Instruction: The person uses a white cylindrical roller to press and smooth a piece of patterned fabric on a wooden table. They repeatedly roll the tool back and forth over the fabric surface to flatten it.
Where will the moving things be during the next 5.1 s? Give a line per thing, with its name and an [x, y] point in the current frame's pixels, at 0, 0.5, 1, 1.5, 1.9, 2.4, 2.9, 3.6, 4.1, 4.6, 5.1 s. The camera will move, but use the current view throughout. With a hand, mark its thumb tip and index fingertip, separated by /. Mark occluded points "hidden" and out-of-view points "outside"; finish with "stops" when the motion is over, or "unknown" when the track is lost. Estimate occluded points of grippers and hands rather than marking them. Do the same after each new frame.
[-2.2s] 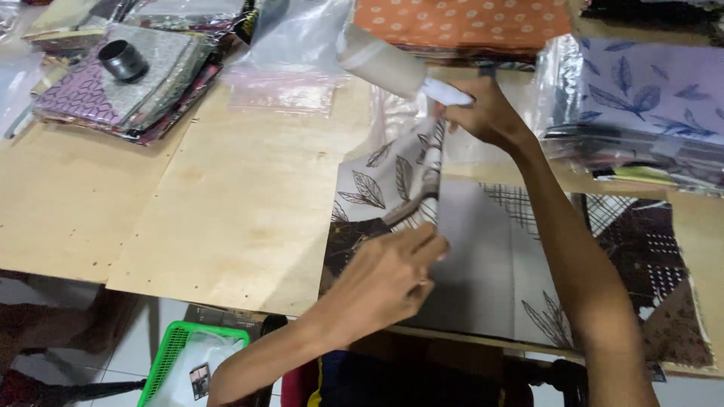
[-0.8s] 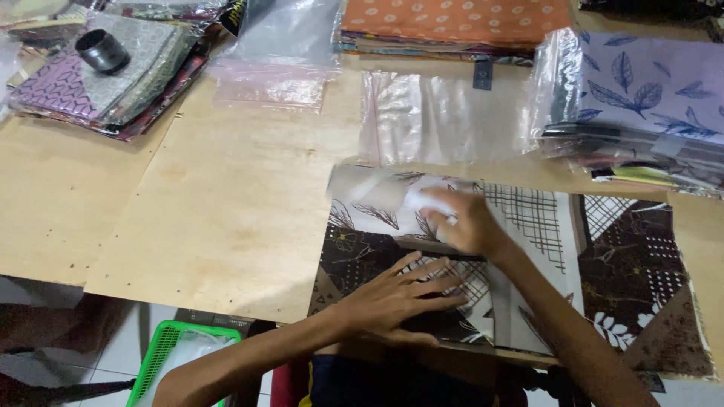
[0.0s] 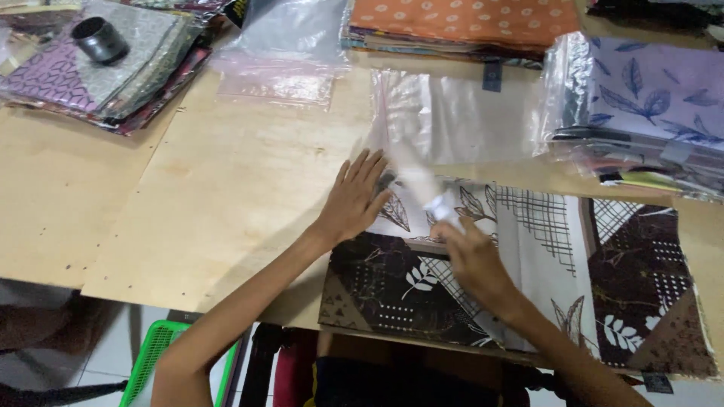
white lint roller: [421, 183] [526, 187] [491, 297] [510, 236] [508, 193] [491, 207] [475, 209] [477, 209] [526, 178] [490, 343] [491, 238]
left hand: [394, 192]/[387, 162] [400, 208]/[401, 163] [479, 233]/[502, 218] [486, 329]/[524, 301] [482, 337]/[521, 307] [479, 339]/[519, 307] [478, 339]/[518, 306] [479, 337]/[517, 305] [483, 245]/[516, 220] [478, 216]/[501, 197] [487, 350]/[532, 325]
right hand: [447, 241]/[432, 236] [557, 240]/[570, 202] [540, 318]/[527, 291] [553, 265]/[544, 235] [545, 210]/[537, 201] [530, 222]/[521, 220] [511, 226]/[510, 210] [521, 226]/[511, 218] [556, 209]/[555, 189] [543, 354]/[524, 324] [544, 256]/[527, 239]

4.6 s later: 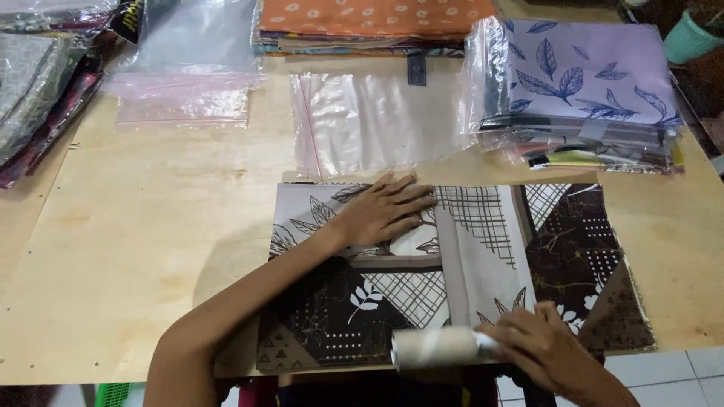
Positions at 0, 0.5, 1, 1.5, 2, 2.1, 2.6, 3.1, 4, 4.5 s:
white lint roller: [449, 347] [436, 240] [435, 153] [290, 266] [323, 322] [349, 257] [283, 213] [342, 176] [406, 254] [549, 283]
left hand: [417, 224]/[437, 199] [440, 365]/[480, 330] [444, 333]/[479, 289] [341, 188]/[352, 183] [315, 170]/[325, 162] [272, 189]/[276, 183] [345, 367]/[371, 321] [317, 212]/[307, 181] [360, 263]/[364, 216] [358, 266]/[365, 218]
right hand: [499, 349]/[478, 322] [487, 252]/[471, 235] [472, 173]/[466, 158] [339, 269]/[320, 251] [379, 324]/[362, 305] [403, 273]/[388, 253] [330, 211]/[303, 192] [355, 236]/[344, 238] [420, 318]/[409, 306] [539, 357]/[533, 340]

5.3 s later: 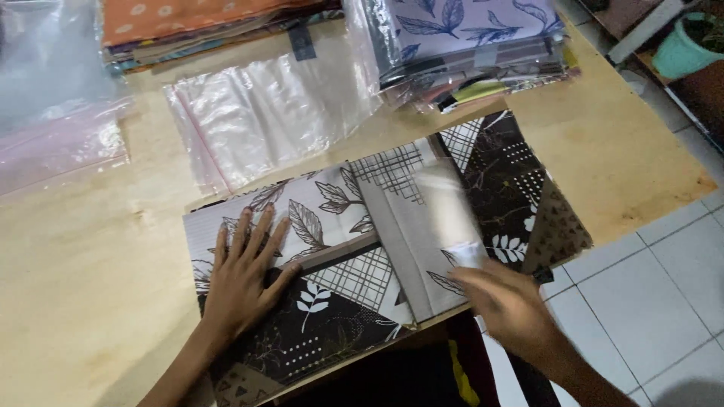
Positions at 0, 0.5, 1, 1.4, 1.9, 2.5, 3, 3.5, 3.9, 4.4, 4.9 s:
white lint roller: [451, 215] [497, 134] [395, 172] [442, 181] [470, 197] [342, 162] [227, 263] [178, 280] [158, 276] [124, 280] [157, 208]
left hand: [297, 269]/[287, 218] [298, 270]/[287, 219] [296, 270]/[285, 220] [297, 271]/[284, 219] [295, 267]/[282, 216] [393, 367]/[408, 310] [312, 362]/[317, 311] [235, 340]/[206, 326] [234, 339]/[213, 329] [197, 355]/[177, 346] [228, 313]/[175, 281]
right hand: [464, 288]/[450, 275] [505, 180]/[493, 175] [412, 218]/[409, 214] [450, 245]/[439, 240] [480, 252]/[471, 237] [382, 168]/[370, 151] [277, 244]/[250, 231] [217, 235]/[192, 242] [214, 228]/[213, 239] [183, 237]/[186, 244] [240, 236]/[222, 210]

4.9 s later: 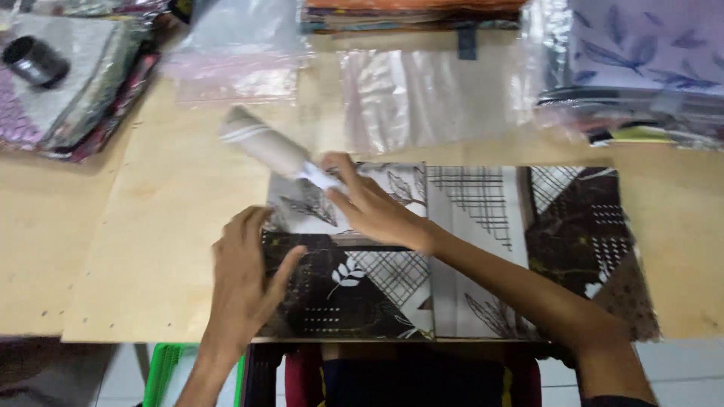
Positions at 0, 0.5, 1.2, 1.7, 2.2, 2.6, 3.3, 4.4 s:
white lint roller: [277, 151] [518, 193] [560, 182] [463, 255] [467, 305] [647, 312] [620, 262] [439, 190]
left hand: [301, 250]/[272, 210] [403, 231]/[404, 190] [401, 231]/[403, 191] [402, 230]/[406, 186] [397, 231]/[403, 186] [401, 231]/[407, 186] [396, 215]/[396, 179] [382, 208]/[380, 179]
right hand: [327, 195]/[321, 170] [538, 243]/[527, 244] [558, 238]/[552, 232] [480, 318]/[472, 307] [481, 382]/[470, 371] [622, 377]/[610, 365] [603, 325]/[592, 311] [459, 247]/[447, 235]

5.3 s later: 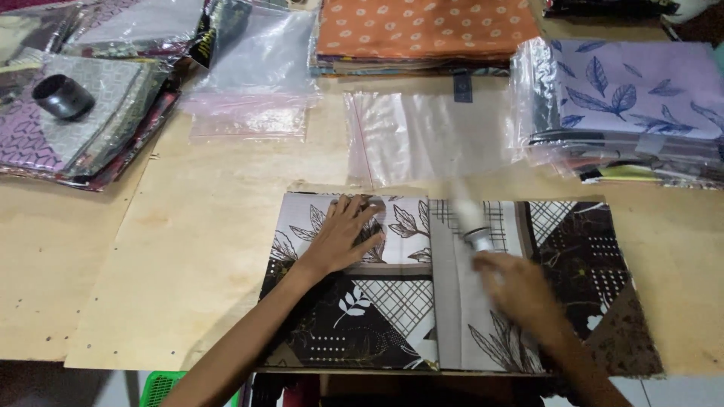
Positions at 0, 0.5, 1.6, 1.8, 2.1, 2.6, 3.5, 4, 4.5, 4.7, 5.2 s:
white lint roller: [469, 216] [490, 226] [442, 183] [424, 240] [447, 327] [461, 355] [454, 352] [437, 318] [432, 297] [453, 350] [448, 278]
left hand: [385, 236]/[384, 212] [426, 312]/[434, 279] [443, 280]/[457, 244] [416, 243]/[434, 210] [420, 235]/[435, 210] [418, 235]/[436, 210] [418, 235]/[437, 210] [420, 236]/[437, 210] [420, 236]/[438, 210] [420, 236]/[438, 211] [461, 288]/[467, 256]
right hand: [482, 272]/[473, 265] [525, 269]/[530, 242] [475, 210]/[466, 198] [466, 245]/[459, 239] [491, 305]/[471, 296] [494, 326]/[470, 320] [492, 325]/[469, 317] [487, 306]/[462, 294] [485, 300]/[463, 287] [497, 326]/[473, 317] [489, 281]/[469, 269]

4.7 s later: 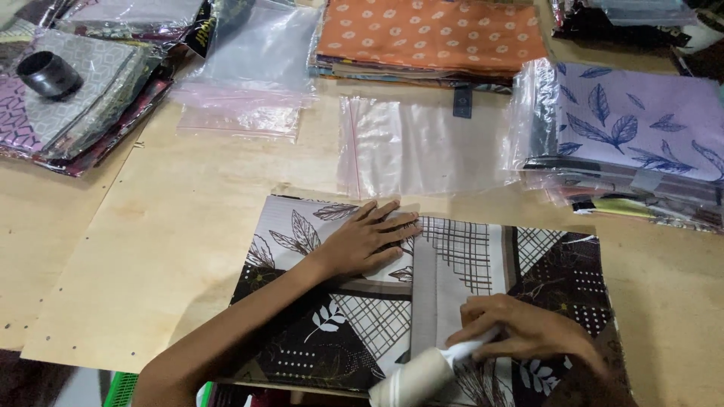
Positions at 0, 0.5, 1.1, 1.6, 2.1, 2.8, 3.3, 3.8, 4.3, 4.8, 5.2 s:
white lint roller: [424, 373] [427, 298] [421, 233] [336, 233] [282, 202] [285, 217] [288, 209] [285, 211] [275, 237] [274, 241] [276, 217]
left hand: [401, 252]/[423, 228] [432, 318]/[443, 284] outside/[450, 362] [313, 331]/[313, 284] [315, 333]/[309, 284] stops
right hand: [471, 353]/[448, 341] [468, 305]/[449, 290] [461, 258]/[454, 232] [381, 254]/[366, 235] [325, 224]/[313, 206] [321, 234]/[312, 218] [327, 229]/[317, 210] [330, 229]/[318, 213] [324, 238]/[312, 221] [322, 239]/[305, 223] [327, 232]/[314, 217]

